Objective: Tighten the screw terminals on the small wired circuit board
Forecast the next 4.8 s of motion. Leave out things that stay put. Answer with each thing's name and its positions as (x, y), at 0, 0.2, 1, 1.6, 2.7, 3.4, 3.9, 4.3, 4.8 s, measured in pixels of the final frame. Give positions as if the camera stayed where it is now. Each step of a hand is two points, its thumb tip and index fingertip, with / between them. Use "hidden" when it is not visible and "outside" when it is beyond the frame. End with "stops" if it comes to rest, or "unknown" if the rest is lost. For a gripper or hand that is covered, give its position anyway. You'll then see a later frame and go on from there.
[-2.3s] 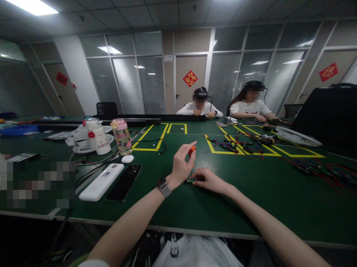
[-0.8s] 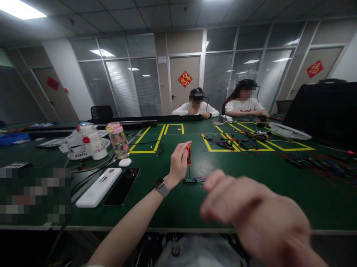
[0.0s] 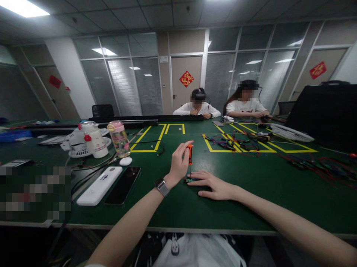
left hand: (189, 148)/(194, 143) (190, 149)/(196, 143) (192, 150)/(196, 144) (194, 150)/(196, 146) (193, 149)/(198, 142) (196, 150)/(197, 148) stops
right hand: (199, 196)/(188, 185) (199, 195)/(187, 185) (196, 191)/(186, 185) stops

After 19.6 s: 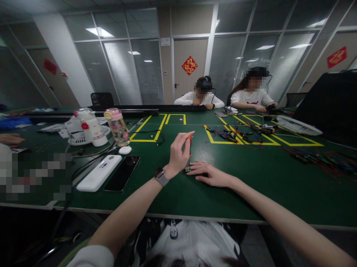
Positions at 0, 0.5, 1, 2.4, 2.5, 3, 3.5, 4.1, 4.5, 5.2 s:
left hand: (190, 139)/(196, 133) (190, 140)/(196, 133) (191, 140)/(196, 132) (198, 142)/(199, 139) (198, 142)/(199, 138) (196, 139)/(197, 140) stops

